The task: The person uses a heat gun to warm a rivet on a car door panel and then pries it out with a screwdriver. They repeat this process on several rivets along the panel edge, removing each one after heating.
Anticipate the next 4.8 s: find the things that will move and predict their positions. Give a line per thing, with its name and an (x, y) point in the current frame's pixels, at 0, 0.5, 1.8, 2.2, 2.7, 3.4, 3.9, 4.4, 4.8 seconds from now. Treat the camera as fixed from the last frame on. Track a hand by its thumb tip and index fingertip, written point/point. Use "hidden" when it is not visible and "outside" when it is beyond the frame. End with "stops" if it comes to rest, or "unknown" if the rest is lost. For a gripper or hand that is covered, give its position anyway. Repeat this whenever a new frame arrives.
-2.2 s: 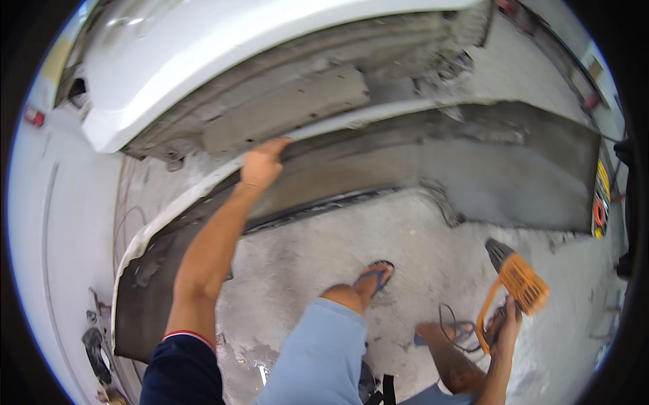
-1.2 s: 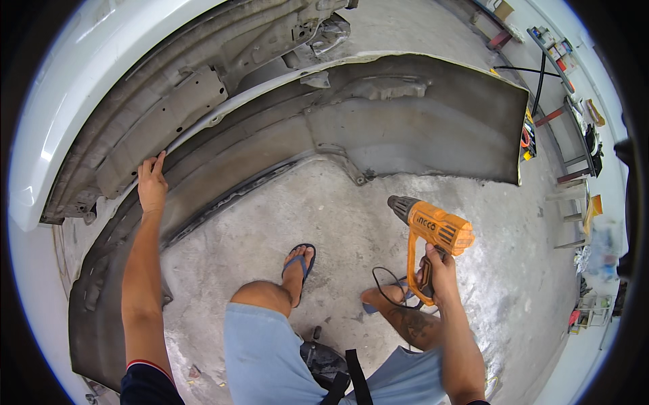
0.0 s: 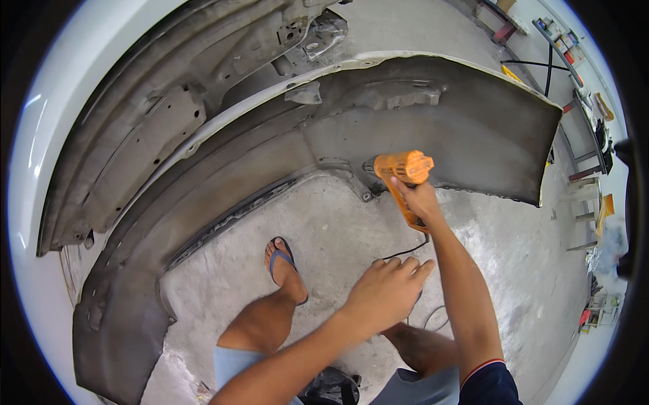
orange heat gun: (402, 172) (388, 158) (383, 159) (387, 159) (348, 162) (326, 190) (336, 193) (317, 167) (319, 173)
green-handled screwdriver: hidden hidden hidden hidden hidden hidden hidden (519, 240) (409, 213)
left hand: (408, 292)/(430, 260) (474, 264)/(489, 213) (488, 238)/(488, 183) (468, 217)/(465, 201) (362, 189)/(361, 194) (338, 218)/(329, 209) (347, 217)/(334, 223) (318, 195)/(302, 192) (324, 201)/(310, 190)
right hand: (391, 179)/(402, 182) (377, 160)/(384, 169) (380, 158)/(389, 171) (376, 168)/(384, 175) (352, 233)/(355, 193) (562, 182)/(558, 185) (546, 130)/(547, 124) (526, 240)/(518, 237) (404, 222)/(403, 226)

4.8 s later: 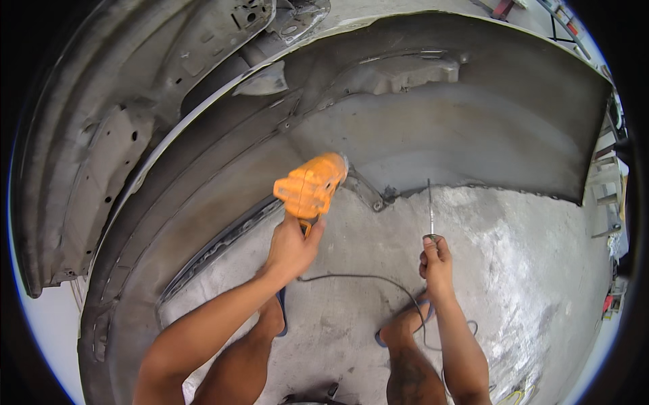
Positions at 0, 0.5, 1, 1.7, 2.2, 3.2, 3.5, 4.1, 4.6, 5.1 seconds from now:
orange heat gun: (311, 186) (320, 193) (330, 166) (307, 188) (305, 187) (310, 188) (305, 189) (304, 187) stops
green-handled screwdriver: (431, 225) (454, 332) (474, 358) (405, 188) (387, 166) (384, 185) (402, 181) (399, 174) (374, 192) (373, 192)
left hand: (321, 223)/(302, 209) (327, 225)/(320, 219) (336, 200)/(317, 188) (314, 219)/(301, 209) (313, 222)/(296, 216) (319, 222)/(297, 213) (314, 223)/(292, 215) (312, 220)/(296, 209) (320, 217)/(301, 211) (319, 215)/(301, 211)
right hand: (426, 238)/(424, 242) (440, 341)/(442, 346) (466, 360)/(462, 366) (413, 196)/(417, 187) (394, 173)/(397, 165) (386, 190)/(388, 185) (395, 188)/(401, 184) (397, 185)/(398, 179) (379, 198)/(379, 186) (380, 200)/(378, 190)

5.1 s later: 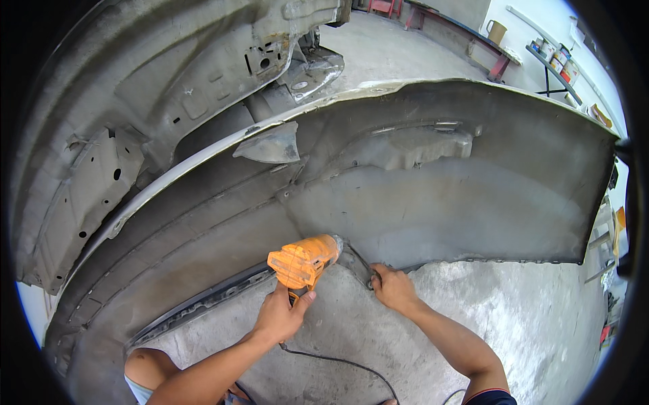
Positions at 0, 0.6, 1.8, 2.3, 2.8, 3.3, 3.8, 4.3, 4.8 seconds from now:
green-handled screwdriver: (369, 268) (367, 266) (371, 259) (369, 261) (380, 249) (377, 249) (377, 251) (379, 254) (377, 257)
right hand: (375, 278)/(374, 267) (373, 279)/(374, 270) (376, 269)/(373, 258) (374, 273)/(370, 262) (386, 256)/(382, 249) (384, 255)/(379, 249) (383, 258)/(378, 250) (384, 261)/(379, 253) (382, 264)/(378, 259)

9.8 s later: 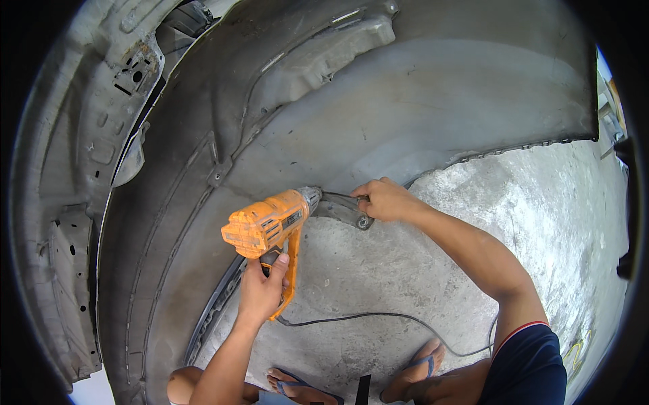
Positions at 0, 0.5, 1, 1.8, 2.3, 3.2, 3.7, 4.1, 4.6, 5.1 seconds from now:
orange heat gun: (270, 223) (268, 221) (272, 220) (272, 214) (269, 215) (267, 219) (268, 215) (268, 209) stops
left hand: (285, 254)/(275, 256) (282, 252)/(272, 256) (285, 251)/(276, 253) (285, 245)/(270, 241) (282, 247)/(269, 244) (278, 253)/(264, 249) (280, 248)/(266, 244) (276, 244)/(261, 238) (270, 241)/(254, 233) (271, 244)/(256, 236)
right hand: (365, 205)/(358, 194) (367, 213)/(357, 201) (365, 209)/(356, 201) (367, 211)/(357, 200) (364, 212)/(354, 202) (362, 217)/(354, 208) (363, 205)/(354, 197) stops

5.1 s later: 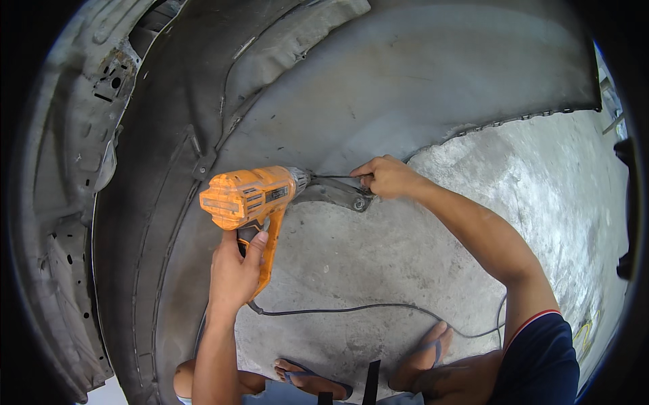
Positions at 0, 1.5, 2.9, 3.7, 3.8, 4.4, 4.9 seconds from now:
orange heat gun: (253, 197) (258, 198) (257, 210) (264, 210) (262, 210) (259, 201) (253, 208)
green-handled screwdriver: (351, 177) (347, 180) (373, 190) (350, 186) (346, 193) (357, 187) (358, 189)
left hand: (262, 233)/(248, 226) (267, 233)/(253, 224) (261, 247)/(249, 241) (276, 246)/(256, 245) (274, 244)/(255, 244) (270, 235)/(252, 230) (261, 242)/(247, 234)
right hand: (364, 183)/(352, 177) (361, 186)/(350, 180) (379, 181)/(386, 185) (345, 190)/(349, 189) (344, 193)/(348, 192) (354, 187)/(357, 188) (354, 188)/(358, 190)

